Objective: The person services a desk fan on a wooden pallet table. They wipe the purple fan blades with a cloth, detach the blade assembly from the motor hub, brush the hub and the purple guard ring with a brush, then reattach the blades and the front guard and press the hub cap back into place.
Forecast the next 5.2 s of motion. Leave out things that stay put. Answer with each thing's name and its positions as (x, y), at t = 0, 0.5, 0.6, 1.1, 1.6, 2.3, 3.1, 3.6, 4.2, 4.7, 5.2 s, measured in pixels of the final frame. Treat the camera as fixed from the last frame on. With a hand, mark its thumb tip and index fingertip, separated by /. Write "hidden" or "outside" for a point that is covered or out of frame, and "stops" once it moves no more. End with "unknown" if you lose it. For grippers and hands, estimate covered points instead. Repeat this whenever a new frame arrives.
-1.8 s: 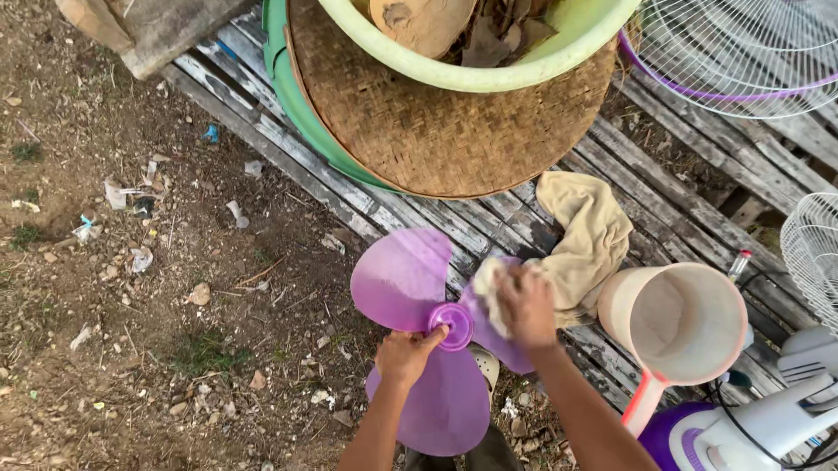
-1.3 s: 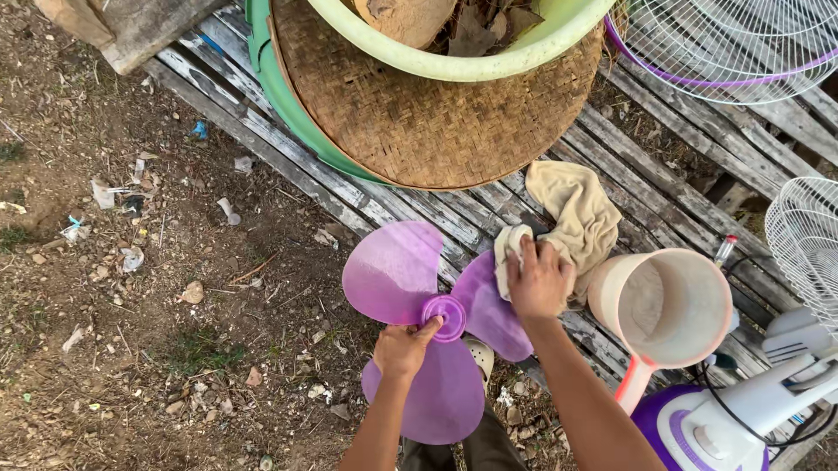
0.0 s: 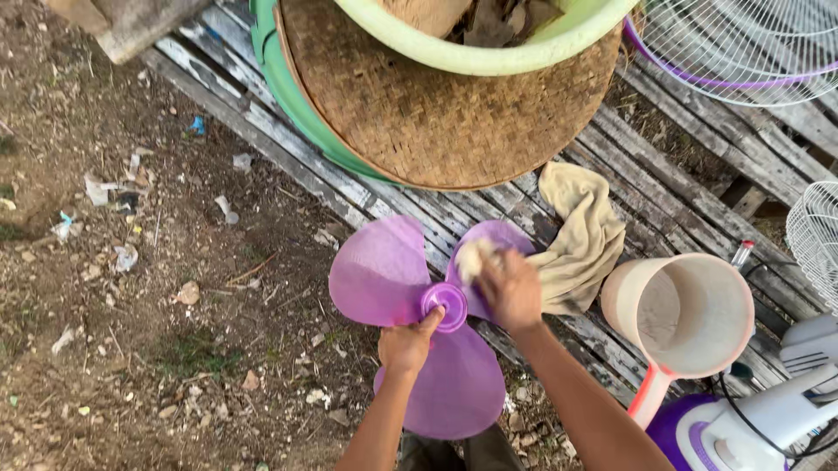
purple three-blade fan propeller: (440, 310) (443, 311) (443, 311) (444, 312) (453, 306) (385, 277) (418, 250) (411, 252) (410, 250) (367, 258) (506, 321)
beige cloth: (574, 242) (572, 246) (574, 237) (574, 231) (584, 246) (533, 240) (522, 291) (532, 264) (539, 249) (562, 292) (559, 284)
left hand: (446, 311)/(425, 335) (445, 311)/(425, 323) (444, 311)/(425, 320) (447, 311)/(427, 324) (454, 315)/(440, 308) (389, 286)/(382, 283) (434, 265)/(437, 273) (425, 276)/(421, 262) (419, 270)/(410, 258) (396, 278)/(361, 264) (452, 324)/(499, 288)
right hand: (481, 272)/(480, 241) (495, 320)/(484, 292) (505, 314)/(496, 286) (522, 279)/(527, 257) (591, 285)/(610, 271) (515, 265)/(538, 252) (488, 338)/(478, 342) (477, 270)/(488, 240) (495, 260)/(516, 220) (658, 285)/(601, 274) (585, 322)/(507, 314)

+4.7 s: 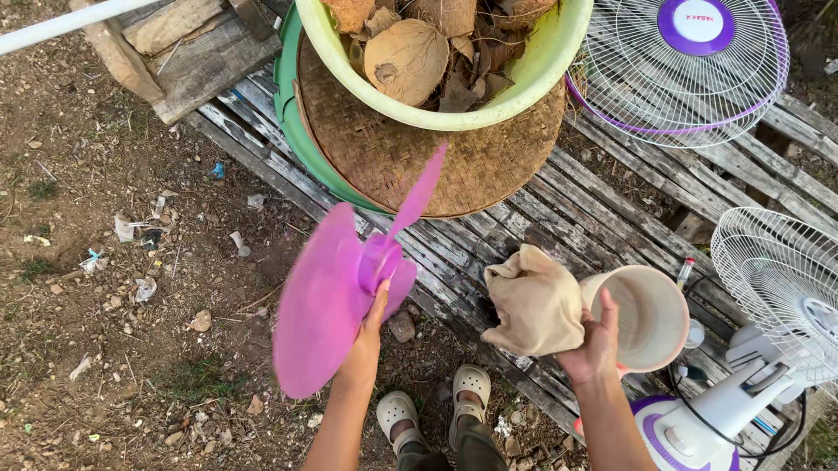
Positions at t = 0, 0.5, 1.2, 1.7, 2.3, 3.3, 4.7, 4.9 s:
purple three-blade fan propeller: (363, 271) (474, 318) (427, 320) (417, 353) (408, 358) (388, 351) (429, 354) (428, 352)
beige cloth: (532, 304) (523, 293) (505, 272) (521, 303) (501, 297) (499, 312) (474, 283) (480, 279)
left hand: (386, 287)/(357, 277) (432, 326)/(468, 291) (438, 369)/(417, 317) (439, 356)/(402, 300) (412, 347)/(393, 334) (389, 335)/(375, 332) (434, 339)/(414, 335) (434, 338)/(414, 338)
right hand: (606, 293)/(563, 286) (531, 314)/(473, 312) (495, 325)/(439, 316) (487, 304)/(428, 311) (521, 308)/(527, 306) (493, 322)/(497, 300) (411, 301)/(397, 288) (419, 275)/(403, 265)

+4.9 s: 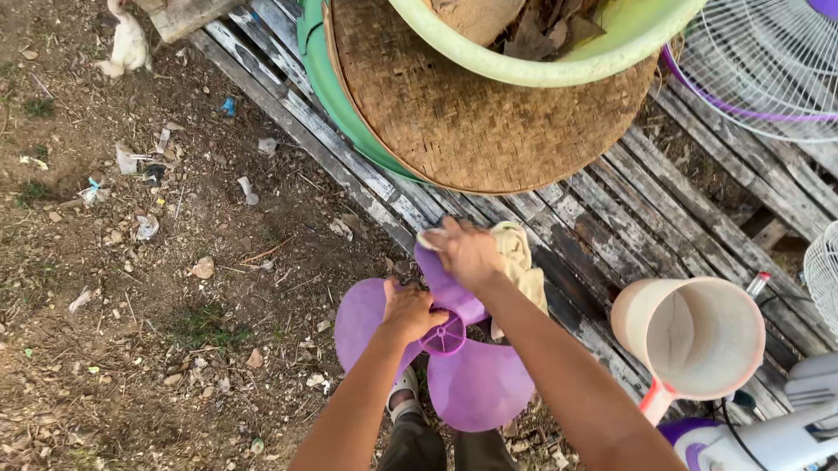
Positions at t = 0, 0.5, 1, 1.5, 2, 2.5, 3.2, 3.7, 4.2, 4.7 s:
purple three-blade fan propeller: (441, 332) (446, 345) (410, 317) (414, 255) (452, 217) (449, 225) (449, 223) (439, 237) (419, 210) (451, 297)
beige cloth: (515, 266) (517, 288) (571, 286) (489, 346) (523, 297) (521, 308) (526, 292) (513, 293) (532, 318) (558, 297)
left hand: (450, 319)/(427, 315) (447, 328)/(428, 322) (402, 306)/(390, 327) (402, 255)/(404, 287) (454, 232)/(445, 231) (452, 237)/(437, 238) (456, 241)/(451, 243) (445, 251)/(436, 250) (427, 231)/(419, 227) (446, 326)/(430, 319)
right hand: (443, 251)/(426, 239) (492, 334)/(463, 321) (597, 263)/(600, 236) (466, 351)/(450, 313) (544, 274)/(546, 255) (506, 307)/(515, 274) (475, 296)/(468, 265) (510, 272)/(507, 239) (547, 301)/(552, 274) (529, 310)/(522, 278)

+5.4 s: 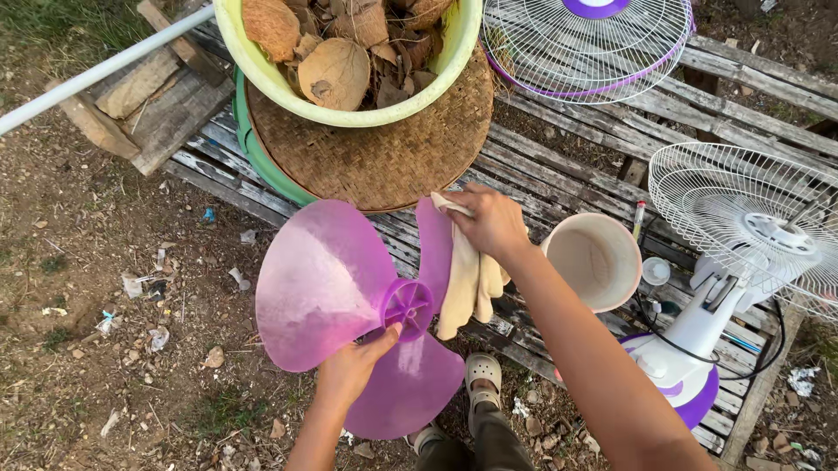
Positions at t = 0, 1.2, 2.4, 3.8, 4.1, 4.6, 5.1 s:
purple three-blade fan propeller: (405, 309) (438, 286) outside (715, 230) (735, 225) (754, 218) (750, 225)
beige cloth: (469, 271) hidden (500, 226) stops
left hand: (397, 329)/(382, 319) (410, 313)/(433, 287) (570, 333)/(560, 286) (702, 206)/(679, 202) (735, 225)/(728, 192) (763, 234)/(743, 189) (796, 223)/(778, 164)
right hand: (448, 218)/(437, 193) (504, 290)/(471, 301) outside (754, 231)/(723, 240) (754, 237)/(732, 237) (785, 231)/(753, 230) (796, 230)/(772, 235)

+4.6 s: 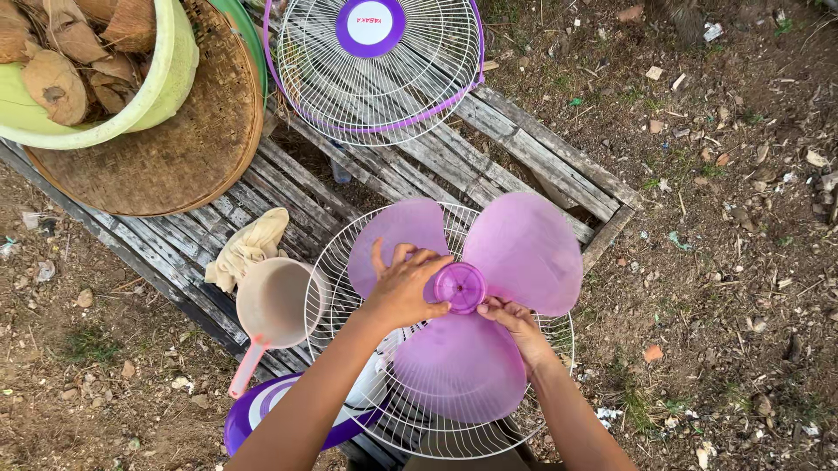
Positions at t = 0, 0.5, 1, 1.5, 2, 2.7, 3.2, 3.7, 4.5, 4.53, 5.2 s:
purple three-blade fan propeller: (460, 290) (488, 291) (460, 292) (452, 308) (448, 299) (444, 301) (453, 295) (444, 293) (454, 293) stops
left hand: (448, 309)/(451, 261) (442, 311)/(439, 253) (370, 263)/(354, 231) (374, 273)/(358, 242) (455, 325)/(443, 275) (446, 314)/(440, 273) (442, 309)/(432, 286) (379, 281)/(366, 254) (321, 289)/(295, 268) stops
right hand: (481, 309)/(474, 299) (514, 307)/(511, 304) (485, 304)/(478, 305) (474, 327)/(468, 313) (478, 313)/(469, 313) (474, 301)/(476, 270) (462, 306)/(451, 276) (462, 307)/(430, 265) (476, 310)/(431, 272) stops

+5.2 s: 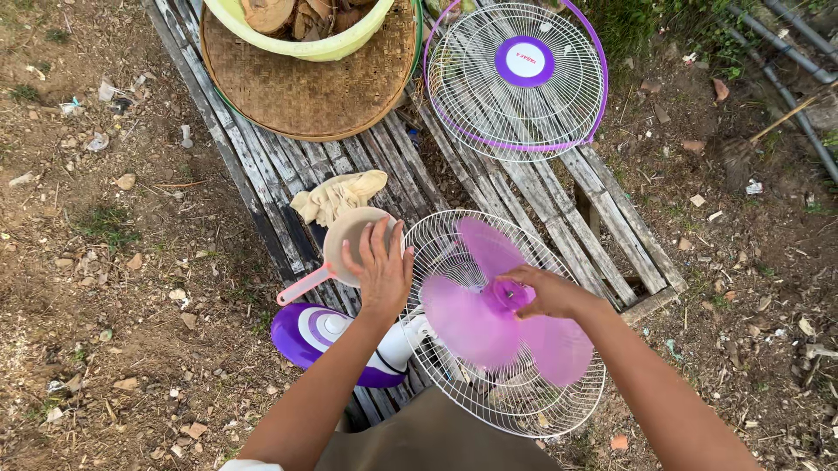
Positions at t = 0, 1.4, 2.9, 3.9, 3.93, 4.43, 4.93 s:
purple three-blade fan propeller: (508, 296) (510, 298) (506, 302) (507, 304) (508, 304) (530, 349) (530, 349)
white and purple desk fan body with rear guard: (426, 330) (426, 330) (426, 330) (431, 325) (432, 326) (438, 353) (438, 353)
left hand: (410, 249)/(398, 224) (321, 249)/(300, 224) (384, 256)/(362, 232) (324, 270)/(296, 251) (324, 271)/(296, 252) (336, 259)/(314, 240) (393, 321)/(384, 275)
right hand: (520, 324)/(497, 276) (515, 317)/(495, 267) (515, 320)/(497, 269) (523, 311)/(483, 292) (522, 313)/(485, 291) (568, 233)/(576, 257) outside

